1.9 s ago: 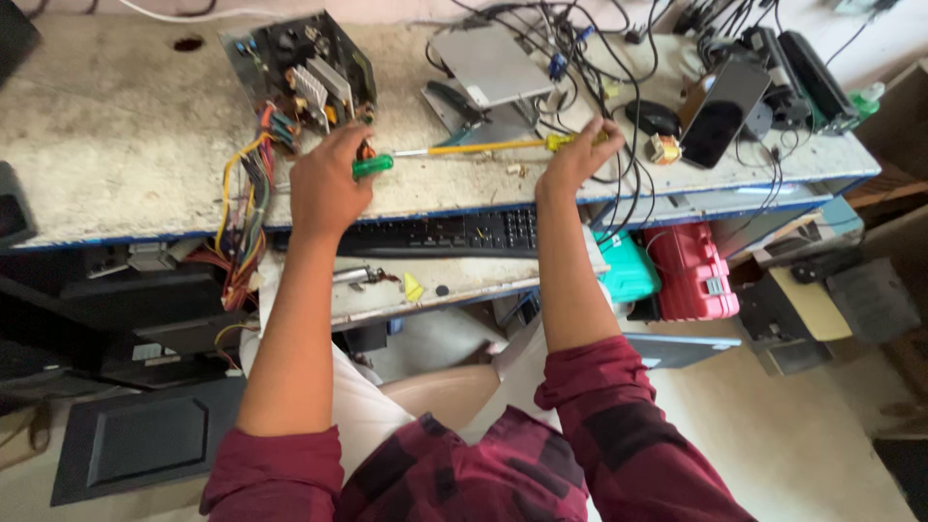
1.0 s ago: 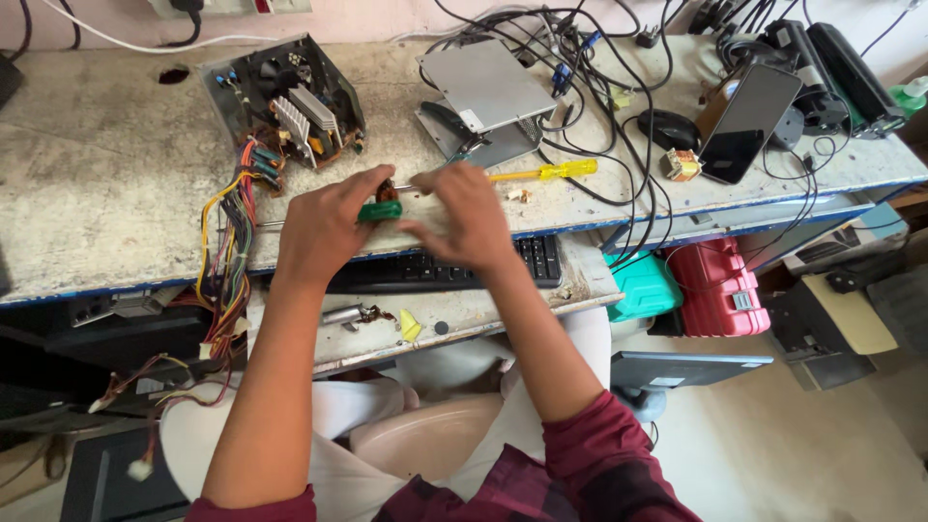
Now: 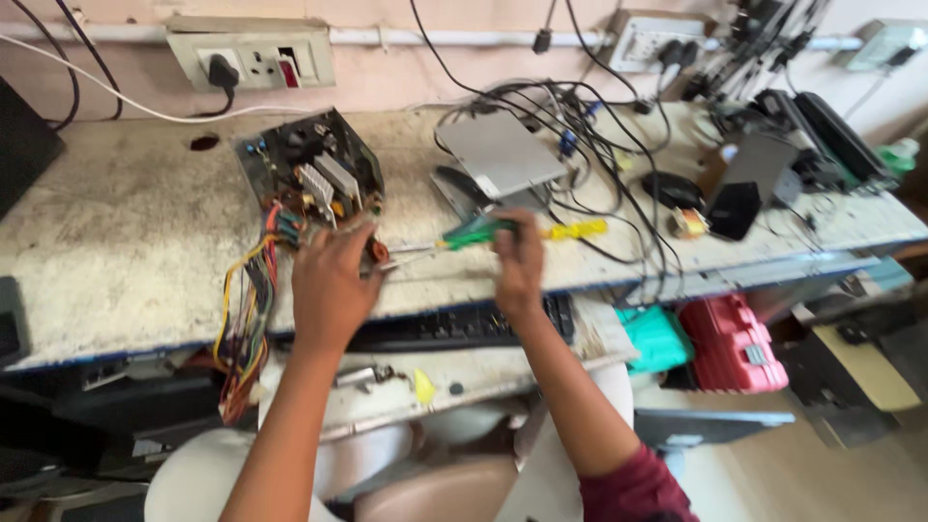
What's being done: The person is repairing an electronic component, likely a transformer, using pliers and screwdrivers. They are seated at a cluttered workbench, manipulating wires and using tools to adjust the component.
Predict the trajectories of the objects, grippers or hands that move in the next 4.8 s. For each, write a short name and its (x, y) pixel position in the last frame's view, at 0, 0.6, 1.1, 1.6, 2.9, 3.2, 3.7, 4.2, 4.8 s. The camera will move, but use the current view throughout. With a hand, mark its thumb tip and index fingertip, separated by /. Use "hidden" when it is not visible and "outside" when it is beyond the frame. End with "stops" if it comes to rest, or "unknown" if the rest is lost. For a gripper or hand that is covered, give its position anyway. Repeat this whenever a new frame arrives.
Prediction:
dark teal-handled cutting pliers: (467, 200) (467, 200) (467, 200) (458, 211) (520, 268) (529, 275) (517, 285) (507, 282) (501, 284)
copper toroidal coil on circuit board fragment: (377, 251) (366, 244) (382, 258) (380, 258) (409, 290) (423, 313) (443, 304) (450, 313) (441, 319)
left hand: (384, 267)/(373, 223) (384, 261)/(360, 225) (397, 280)/(379, 235) (396, 278)/(373, 236) (426, 303)/(409, 253) (444, 327)/(423, 278) (445, 316)/(446, 279) (457, 318)/(456, 298) (450, 328)/(443, 307)
right hand: (502, 229)/(495, 217) (515, 271)/(517, 254) (449, 245)/(460, 197) (444, 238)/(480, 216) (529, 283)/(509, 209) (543, 241)/(528, 221) (565, 267)/(536, 248) (570, 262)/(529, 229) (554, 254)/(517, 233)

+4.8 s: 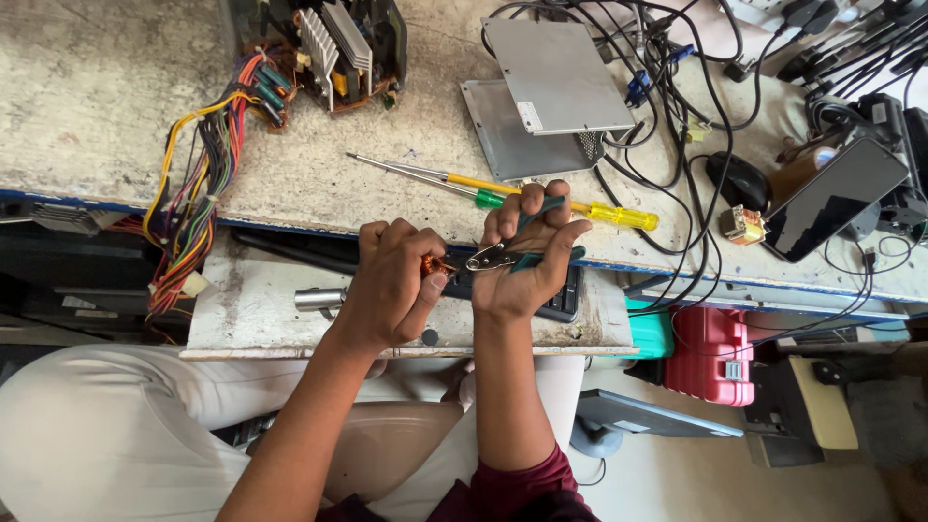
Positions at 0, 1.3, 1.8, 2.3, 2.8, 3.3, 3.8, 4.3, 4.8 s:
dark teal-handled cutting pliers: (518, 245) (516, 240) (517, 243) (524, 252) (519, 280) (527, 252) (523, 257) (592, 260) (521, 250)
copper toroidal coil on circuit board fragment: (434, 265) (444, 272) (447, 271) (458, 277) (443, 274) stops
left hand: (443, 279)/(440, 251) (451, 278)/(436, 272) (450, 278)/(439, 267) (454, 284)/(449, 276) (453, 281)/(441, 272) (453, 284)/(435, 274) (459, 290)/(444, 279) stops
right hand: (592, 226)/(555, 187) (591, 219)/(543, 168) (589, 219)/(552, 176) (610, 225)/(561, 209) (594, 271)/(556, 269) (608, 233)/(566, 186) (598, 238)/(562, 211) (679, 243)/(650, 215) (597, 233)/(549, 176)

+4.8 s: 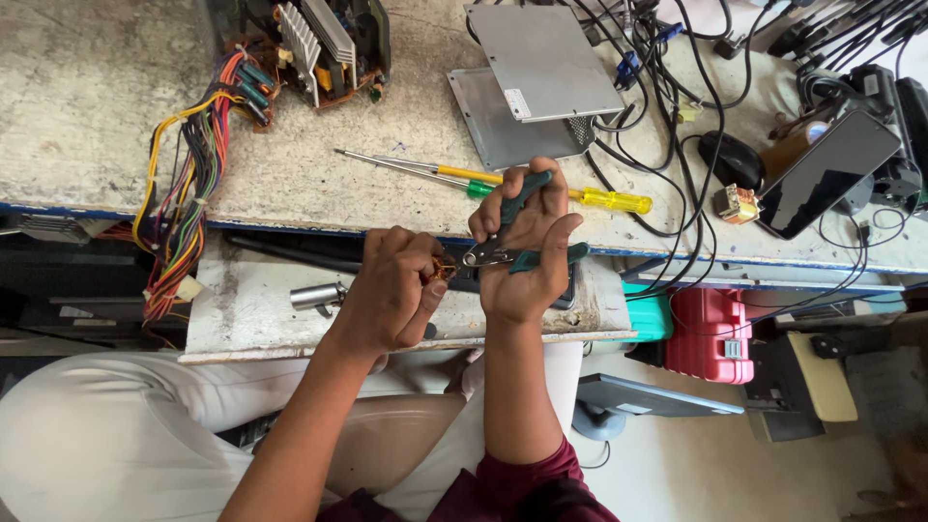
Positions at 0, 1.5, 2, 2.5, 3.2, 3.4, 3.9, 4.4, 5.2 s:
dark teal-handled cutting pliers: (513, 236) (449, 357) (533, 250) (525, 247) (534, 249) stops
copper toroidal coil on circuit board fragment: (441, 267) (448, 262) (449, 260) (443, 253) (463, 266) (461, 267) (458, 267) (450, 254) (449, 261)
left hand: (448, 285)/(431, 271) (454, 282)/(457, 249) (451, 274)/(453, 249) (441, 273)/(451, 258) (460, 286)/(454, 271) (459, 285)/(451, 270) (462, 283)/(449, 271) (450, 273)/(453, 228) (464, 284)/(463, 233)
right hand: (588, 217)/(539, 161) (431, 364)/(425, 296) (610, 264)/(592, 171) (602, 254)/(567, 184) (617, 226)/(577, 210) (616, 228)/(572, 190) (620, 237)/(567, 188) (614, 234)/(569, 187) (621, 243)/(580, 194)

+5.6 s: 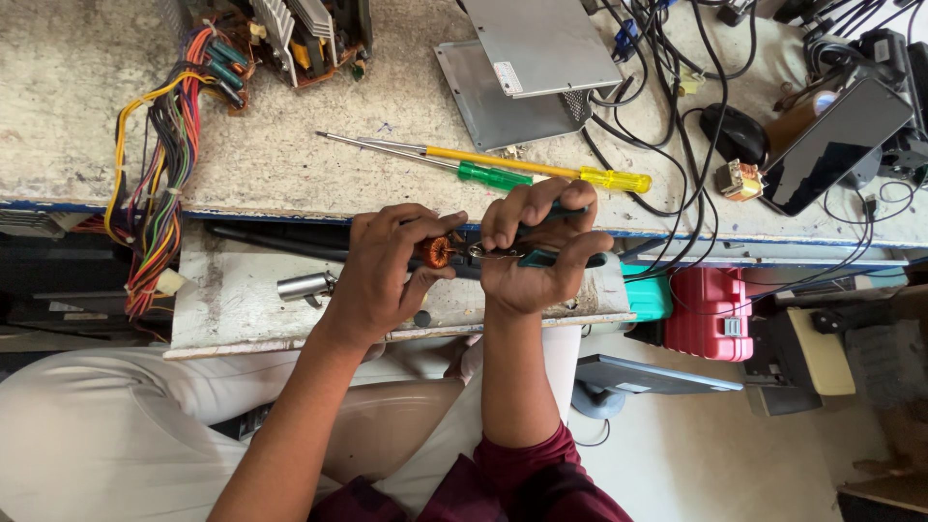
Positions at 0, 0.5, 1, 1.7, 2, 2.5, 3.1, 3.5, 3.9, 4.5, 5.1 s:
dark teal-handled cutting pliers: (525, 242) (527, 247) (520, 226) (529, 239) (525, 235) (526, 238) (519, 263) (496, 289) (384, 332) (492, 279) (473, 249)
copper toroidal coil on circuit board fragment: (439, 251) (442, 252) (433, 249) (449, 256) (448, 255) (458, 271) (463, 283) (426, 265) (378, 261) (413, 276) (401, 261)
left hand: (459, 274)/(455, 217) (462, 273)/(459, 222) (453, 272)/(441, 220) (462, 277)/(460, 231) (457, 270)/(454, 231) (472, 288)/(458, 257) (451, 264)/(451, 279) (407, 230)/(424, 261) (355, 222)/(387, 259) (384, 240)/(408, 269) (403, 270)/(408, 249)
right hand: (613, 243)/(567, 199) (616, 246)/(556, 228) (594, 236)/(565, 126) (621, 224)/(573, 201) (614, 206)/(576, 188) (597, 188)/(569, 184) (592, 222)/(551, 227) (533, 298)/(517, 275) (348, 390)/(383, 408) (566, 261)/(541, 242) (538, 204)/(515, 196)

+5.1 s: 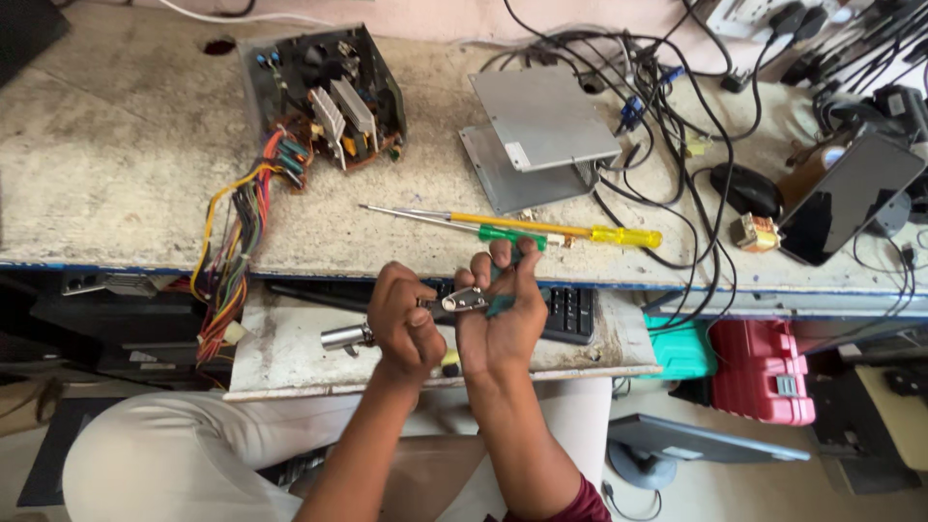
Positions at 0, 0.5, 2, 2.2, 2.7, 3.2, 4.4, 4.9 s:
dark teal-handled cutting pliers: (490, 294) (503, 303) (496, 319) (497, 310) (511, 311) (542, 304) (568, 271) (647, 274)
copper toroidal coil on circuit board fragment: (423, 304) (440, 301) (458, 339) (453, 335) (433, 323) (471, 298) (507, 298) (533, 260)
left hand: (423, 310)/(432, 295) (406, 279)/(443, 282) (421, 278)/(449, 320) (416, 278)/(462, 319) (383, 308)/(448, 318) (431, 278)/(459, 276) (475, 314)/(480, 303) (443, 332)/(453, 317)
right hand: (545, 252)/(524, 246) (571, 300)/(535, 279) (550, 290)/(509, 289) (563, 270)/(529, 267) (579, 289)/(559, 275) (614, 293)/(602, 268) (636, 244)/(599, 227) (728, 272)/(690, 251)

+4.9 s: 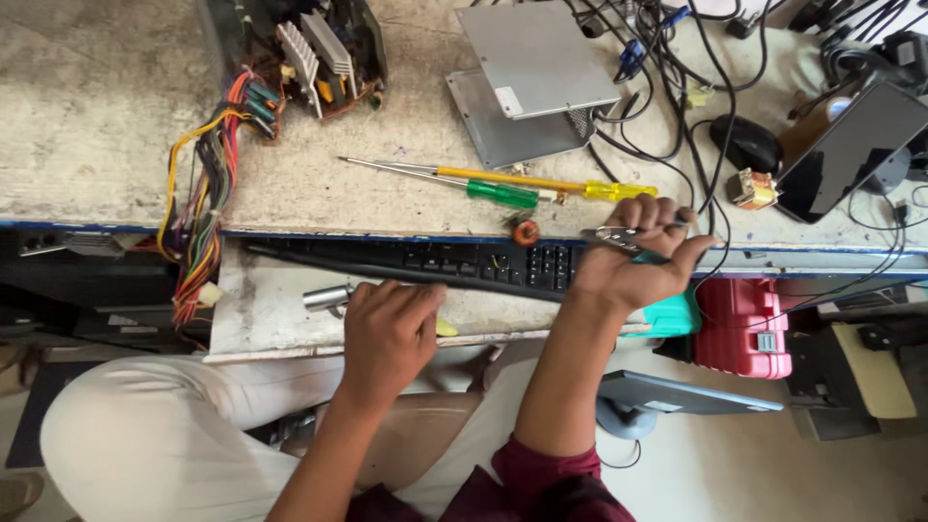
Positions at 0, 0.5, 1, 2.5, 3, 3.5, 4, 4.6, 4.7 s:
dark teal-handled cutting pliers: (641, 244) (588, 233) (569, 231) (476, 253) (475, 248) (466, 250) (453, 260) (456, 271) (473, 275)
copper toroidal coil on circuit board fragment: (523, 231) (495, 314) (493, 300) (433, 269) (433, 267) (427, 264) (410, 270) (415, 278) (410, 272)
left hand: (431, 306)/(440, 291) (486, 335)/(486, 296) (495, 323)/(496, 288) (441, 295)/(411, 251) (439, 286)/(413, 252) (415, 277)/(405, 230) (428, 291)/(393, 233) (408, 287)/(401, 239) (404, 282)/(390, 234)
right hand: (724, 240)/(686, 218) (667, 233)/(646, 185) (636, 233)/(621, 148) (440, 259)/(440, 262) (442, 248)/(443, 267) (441, 242)/(434, 274) (425, 258)/(411, 265) (424, 301)/(418, 253) (441, 321)/(464, 211)

